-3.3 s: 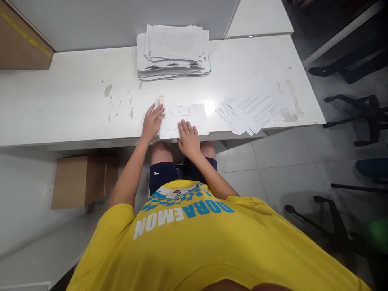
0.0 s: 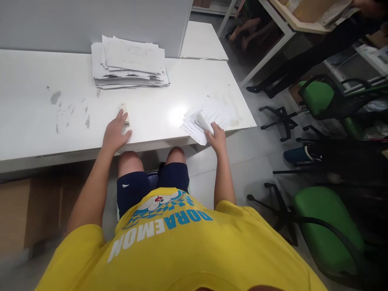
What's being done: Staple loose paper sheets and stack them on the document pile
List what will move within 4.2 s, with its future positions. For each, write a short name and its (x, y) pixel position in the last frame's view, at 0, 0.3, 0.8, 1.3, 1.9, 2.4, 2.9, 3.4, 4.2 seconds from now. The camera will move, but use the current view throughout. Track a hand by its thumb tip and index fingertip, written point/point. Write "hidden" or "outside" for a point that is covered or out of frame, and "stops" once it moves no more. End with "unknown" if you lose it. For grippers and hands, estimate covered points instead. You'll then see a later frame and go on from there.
white printed paper sheet: (205, 121) (207, 114) (162, 127) (146, 134) (149, 132) (144, 134) (142, 133) (151, 125) (135, 56)
left hand: (133, 132)/(129, 114) (133, 133)/(130, 115) (128, 129)/(130, 117) (120, 124)/(121, 115) (122, 129)/(128, 118) (118, 134)/(125, 121) (118, 134)/(127, 124) (123, 133)/(127, 120) (126, 133)/(123, 119)
right hand: (207, 130)/(210, 124) (207, 128)/(215, 115) (161, 145)/(160, 129) (141, 160)/(140, 142) (138, 150)/(133, 133) (134, 150)/(130, 132) (134, 150)/(129, 133) (158, 131)/(154, 130) (131, 66)/(128, 62)

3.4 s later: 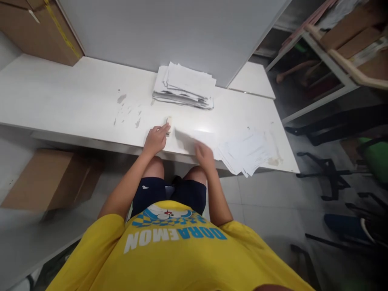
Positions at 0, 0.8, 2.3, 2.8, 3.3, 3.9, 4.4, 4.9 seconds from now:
white printed paper sheet: (194, 139) (196, 80) (196, 86) stops
white mostly blank paper sheet: hidden hidden (236, 153) (224, 144) (187, 145) (191, 142) stops
right hand: (195, 146)/(190, 143) (189, 87)/(186, 83) (234, 153)/(244, 144) (223, 145)/(224, 143) (180, 160)/(177, 152) (175, 156)/(177, 144) (177, 156)/(178, 144) (181, 156)/(176, 149)

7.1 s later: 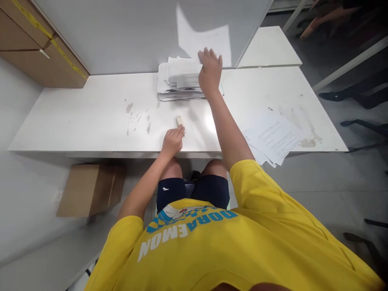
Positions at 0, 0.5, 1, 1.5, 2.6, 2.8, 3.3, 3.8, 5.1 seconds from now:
white mostly blank paper sheet: (204, 42) (199, 72) stops
white sheet with dense text: (278, 137) (278, 137) (277, 134) (265, 135) (220, 135) (217, 135) (211, 137) (208, 141) (212, 142)
left hand: (179, 137)/(184, 129) (179, 137)/(184, 129) (180, 136)/(185, 126) (179, 136)/(184, 125) (180, 136)/(186, 125) (180, 136)/(186, 125) (180, 136)/(186, 126) (182, 135)/(186, 124) (185, 149)/(194, 142)
right hand: (200, 60)/(197, 52) (222, 119)/(224, 108) (247, 143)/(249, 135) (246, 150)/(248, 141) (201, 146)/(202, 138) (212, 151)/(223, 135) (214, 152)/(218, 140) (209, 161)/(211, 147) (218, 158)/(210, 149)

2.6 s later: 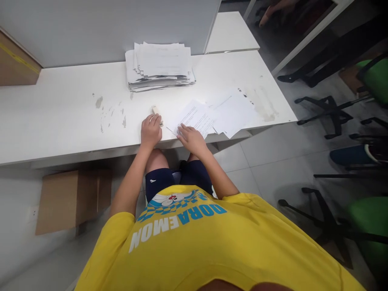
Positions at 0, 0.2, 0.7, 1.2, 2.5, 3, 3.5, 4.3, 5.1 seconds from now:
white sheet with dense text: (194, 120) (192, 122) (187, 125) (185, 129) (190, 129) (183, 129) (185, 128) (187, 124) (185, 123)
left hand: (158, 127)/(162, 116) (158, 127)/(162, 117) (158, 128)/(162, 117) (160, 126)/(163, 115) (165, 140)/(173, 132) (153, 130)/(151, 123) (160, 127)/(156, 122) (165, 114)/(161, 106) (167, 116)/(165, 107)
right hand: (180, 135)/(180, 127) (191, 138)/(199, 122) (193, 139)/(195, 128) (189, 148)/(190, 134) (197, 144)/(189, 137) (199, 144)/(192, 137) (198, 146)/(191, 136) (197, 147)/(191, 136) (194, 146)/(191, 135)

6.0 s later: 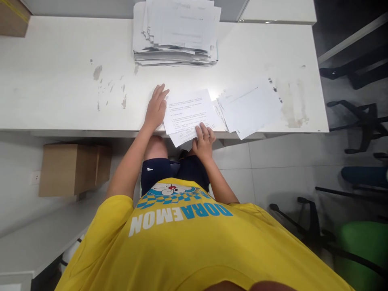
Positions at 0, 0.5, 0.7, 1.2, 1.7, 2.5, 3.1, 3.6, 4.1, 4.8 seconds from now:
white sheet with dense text: (188, 112) (188, 112) (188, 112) (190, 113) (189, 114) (188, 114) (189, 115) (188, 119) stops
left hand: (168, 99)/(171, 90) (169, 99)/(172, 90) (171, 101)/(172, 92) (172, 104)/(171, 90) (170, 102)/(168, 85) (166, 102)/(165, 89) (172, 106)/(165, 89) (171, 103)/(166, 90) (163, 110)/(159, 100) (173, 141)/(166, 135)
right hand: (196, 139)/(194, 128) (195, 139)/(194, 128) (195, 139)/(194, 128) (195, 138)/(194, 128) (195, 138)/(193, 127) (196, 138)/(193, 127) (197, 139)/(196, 129) (198, 139)/(196, 129) (212, 143)/(210, 134) (201, 149)/(207, 141)

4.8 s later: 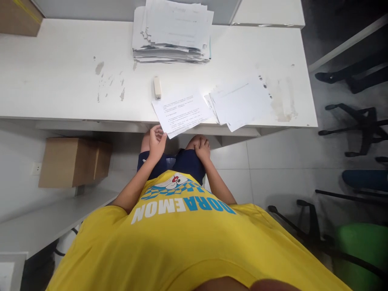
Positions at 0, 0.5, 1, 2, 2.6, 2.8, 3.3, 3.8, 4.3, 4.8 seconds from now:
white sheet with dense text: (181, 111) (179, 111) (176, 115) (147, 123) (137, 123) (102, 92) (72, 18) (150, 11) (171, 22) (173, 11)
white lightly printed paper sheet: (185, 115) (185, 115) (185, 115) (185, 115) (185, 115) (185, 115) (185, 115) (185, 115) (185, 115) (176, 110)
left hand: (166, 132)/(160, 127) (164, 131)/(166, 127) (160, 139)/(161, 131) (128, 136)/(122, 127) (124, 130)/(124, 132) (91, 95)/(90, 101) (54, 12)/(78, 23) (138, 29)/(136, 29) (162, 34)/(158, 29) (179, 136)/(185, 123)
right hand: (196, 144)/(202, 138) (196, 138)/(200, 135) (198, 138)/(201, 136) (199, 141)/(203, 137) (197, 142)/(201, 139) (195, 142)/(199, 139) (194, 138)/(199, 133) (192, 137)/(198, 132) stops

